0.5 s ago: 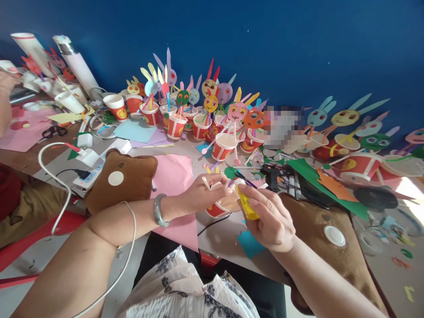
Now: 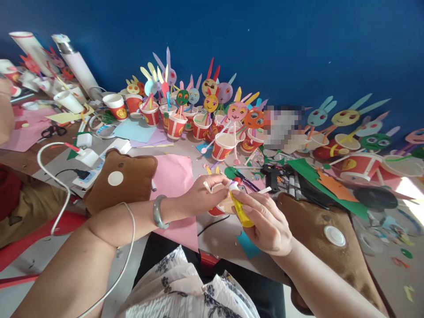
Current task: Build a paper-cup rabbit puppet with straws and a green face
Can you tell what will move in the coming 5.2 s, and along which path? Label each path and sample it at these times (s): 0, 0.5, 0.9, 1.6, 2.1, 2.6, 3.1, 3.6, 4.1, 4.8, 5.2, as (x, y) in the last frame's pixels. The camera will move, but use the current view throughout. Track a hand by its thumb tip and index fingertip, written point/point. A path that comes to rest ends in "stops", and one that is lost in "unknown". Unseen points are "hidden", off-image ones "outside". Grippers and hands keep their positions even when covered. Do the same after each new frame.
red paper cup with straws: (219, 203) (221, 204) (220, 205) (220, 204) (220, 206) (219, 208) (211, 173) (201, 158) (200, 157) (204, 165) (205, 169)
yellow glue tube: (240, 208) (256, 210) (243, 204) (253, 213) (250, 211) (239, 211) (304, 173) (262, 171) (256, 179) (246, 185) (240, 189)
left hand: (233, 189)/(227, 194) (234, 187)/(228, 191) (234, 189)/(228, 193) (233, 188)/(229, 192) (234, 186)/(228, 193) (234, 189)/(229, 194) (215, 158)/(216, 158) (204, 141)/(203, 139) (202, 140)/(199, 140) (205, 144)/(203, 148) (211, 145)/(209, 145)
right hand: (240, 211)/(236, 212) (243, 209)/(246, 210) (242, 208)/(237, 211) (242, 209)/(242, 213) (242, 210)/(242, 212) (240, 213)/(236, 218) (279, 173)/(301, 174) (255, 172)/(262, 174) (249, 172)/(251, 173) (212, 181)/(221, 179) (241, 183)/(246, 184)

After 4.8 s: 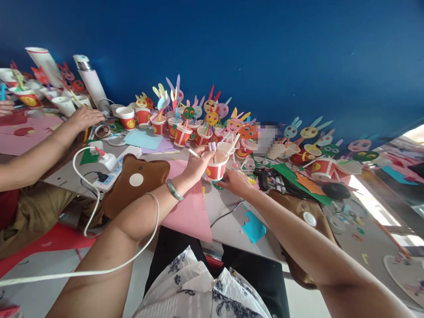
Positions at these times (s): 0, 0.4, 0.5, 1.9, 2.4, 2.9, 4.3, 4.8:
red paper cup with straws: (217, 166) (218, 169) (218, 170) (222, 181) (223, 182) (225, 188) (228, 197) (227, 193)
black hot glue gun: (264, 178) (264, 178) (264, 178) (290, 166) (290, 170) (289, 176) (294, 182) (260, 196)
left hand: (217, 150)/(215, 152) (223, 150)/(220, 150) (224, 152)/(220, 152) (226, 169)/(226, 167) (226, 169)/(227, 167) (230, 175)/(233, 175) (242, 188)/(239, 188) (231, 182)/(232, 182)
right hand: (217, 183)/(224, 181) (241, 183)/(245, 184) (271, 184)/(274, 185) (280, 173)/(290, 169) unknown

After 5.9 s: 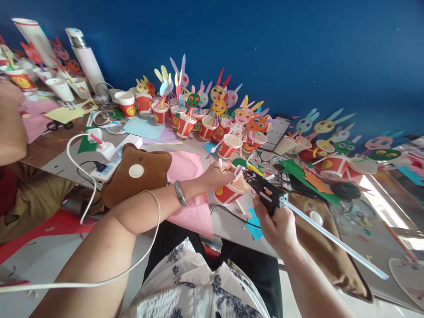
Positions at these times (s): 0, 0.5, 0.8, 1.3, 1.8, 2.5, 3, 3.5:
right hand: (254, 198)/(258, 213) (254, 198)/(258, 210) (255, 198)/(259, 210) (253, 198)/(253, 197) (254, 198)/(253, 195) (256, 199)/(257, 199) stops

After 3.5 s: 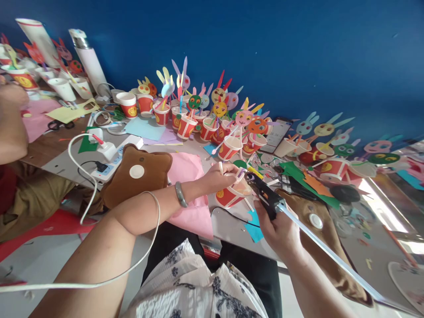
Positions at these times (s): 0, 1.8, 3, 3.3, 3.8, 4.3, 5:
red paper cup with straws: (231, 192) (227, 173) (221, 160) (221, 161) (223, 162) (229, 176) (230, 181)
black hot glue gun: (265, 194) (301, 188) (280, 191) stops
green paper rabbit face with yellow ears: hidden hidden (223, 182) (223, 182) (225, 181) (271, 157) (238, 155)
left hand: (239, 179)/(241, 178) (233, 158)/(231, 158) (222, 145)/(221, 142) (221, 146)/(222, 144) (224, 145)/(224, 146) (235, 160)/(232, 162) (240, 167)/(237, 166)
right hand: (255, 201)/(256, 200) (289, 196)/(294, 190) (251, 186)/(251, 180) (220, 183)/(230, 182) (226, 182)/(231, 176) (278, 159)/(285, 161) (245, 152)/(244, 155)

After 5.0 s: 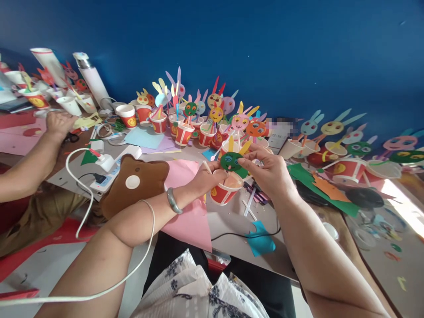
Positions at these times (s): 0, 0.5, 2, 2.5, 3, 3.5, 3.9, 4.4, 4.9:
red paper cup with straws: (225, 189) (227, 190) (233, 198) stops
green paper rabbit face with yellow ears: (232, 162) (232, 162) (241, 171) stops
left hand: (235, 174)/(233, 172) (239, 173)/(235, 173) (247, 182)/(245, 182) (245, 182)/(242, 181) (244, 180)/(245, 176) stops
right hand: (239, 158)/(240, 161) (240, 158)/(239, 162) (240, 176)/(254, 151) (241, 175)/(254, 154) (241, 175)/(255, 161) (240, 176)/(258, 168) (240, 177)/(258, 167) (240, 177)/(258, 168) (240, 175)/(255, 169)

